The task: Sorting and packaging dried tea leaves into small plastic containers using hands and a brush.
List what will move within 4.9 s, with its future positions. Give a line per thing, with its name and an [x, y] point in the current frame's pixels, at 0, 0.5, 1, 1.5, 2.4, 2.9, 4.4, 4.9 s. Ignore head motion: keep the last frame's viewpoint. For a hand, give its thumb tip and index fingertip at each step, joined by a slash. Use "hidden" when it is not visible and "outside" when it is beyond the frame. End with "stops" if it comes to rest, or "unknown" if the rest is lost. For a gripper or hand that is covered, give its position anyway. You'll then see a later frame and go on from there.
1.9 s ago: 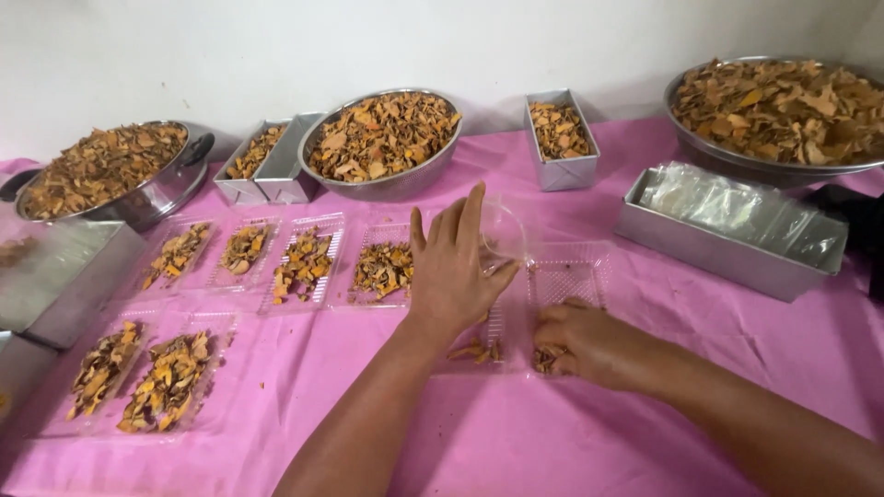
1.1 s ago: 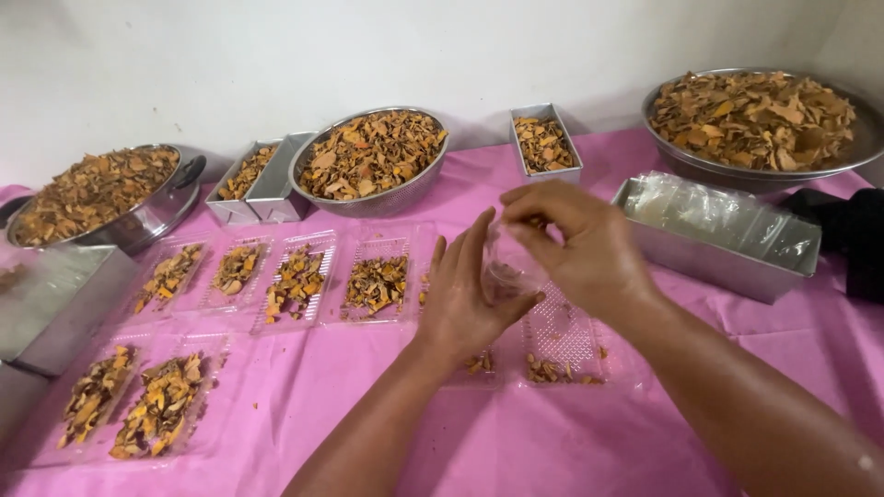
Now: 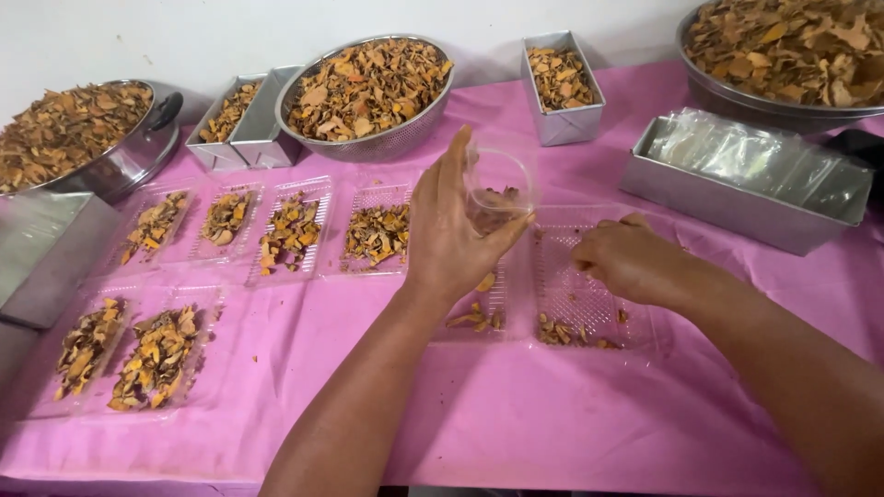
small clear plastic cup: [499, 188] [510, 189] [503, 201] [522, 211] [506, 193] [498, 185] [512, 197] [517, 197]
small bunch of dried tea leaf bits: [564, 333] [551, 332] [556, 333] [563, 176] [514, 206] [501, 198] [521, 212] [519, 212]
left hand: [532, 218]/[466, 130] [532, 222]/[479, 133] [528, 228]/[483, 137] [550, 239]/[503, 150] [550, 226]/[473, 133] [539, 215]/[464, 130] [552, 226]/[476, 134] [553, 226]/[481, 136]
right hand: [592, 275]/[591, 272] [566, 342]/[529, 328] [555, 340]/[545, 335] [566, 187]/[552, 167] [568, 344]/[542, 338] [573, 345]/[548, 353] [626, 329]/[623, 322] [608, 319]/[621, 334]

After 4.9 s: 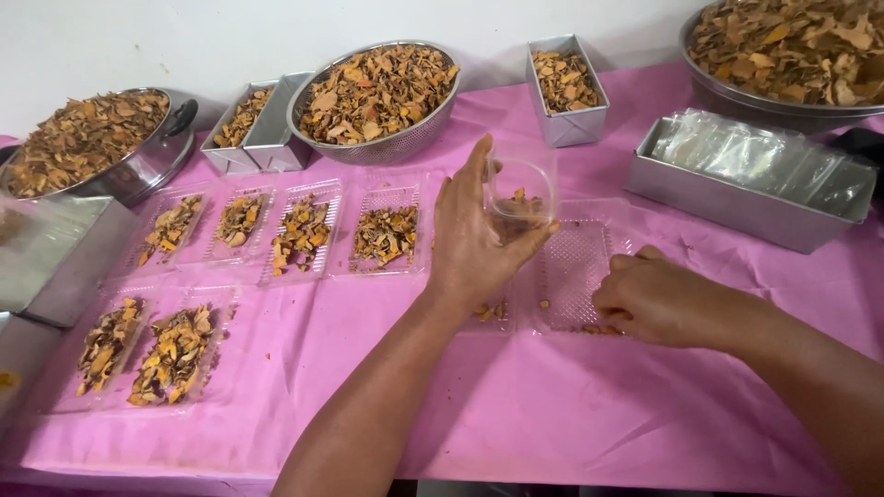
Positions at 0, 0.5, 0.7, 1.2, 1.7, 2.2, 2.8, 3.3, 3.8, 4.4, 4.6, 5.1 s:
small clear plastic cup: [519, 197] [530, 211] [523, 207] [496, 186] [498, 185] [503, 188] [511, 193] [501, 189] [502, 188] [506, 194] [509, 195] [517, 197]
clear plastic clamshell tray: [583, 273] [583, 273] [583, 273] [583, 273] [583, 273] [583, 273] [583, 273] [583, 273] [583, 273] [581, 284] [598, 279] [607, 277]
small bunch of dried tea leaf bits: [519, 210] [528, 219] [524, 218] [500, 203] [502, 200] [507, 201] [515, 206] [505, 203] [506, 202] [509, 207] [512, 208] [518, 209]
left hand: [555, 225]/[484, 139] [564, 241]/[502, 148] [562, 233]/[489, 144] [542, 214]/[461, 134] [545, 217]/[461, 133] [549, 221]/[467, 137] [555, 225]/[477, 135] [548, 220]/[466, 136] [546, 220]/[465, 136] [549, 224]/[472, 137] [552, 226]/[476, 139] [555, 225]/[480, 139]
right hand: [611, 317]/[624, 332] [547, 179]/[536, 174] [606, 191]/[588, 182] [600, 353]/[594, 355] [604, 367]/[597, 371] [593, 330]/[572, 330] [584, 136]/[572, 117] [546, 315]/[548, 314] [576, 327]/[570, 318] [542, 328]/[532, 323] [549, 316]/[543, 310] [613, 143]/[607, 152]

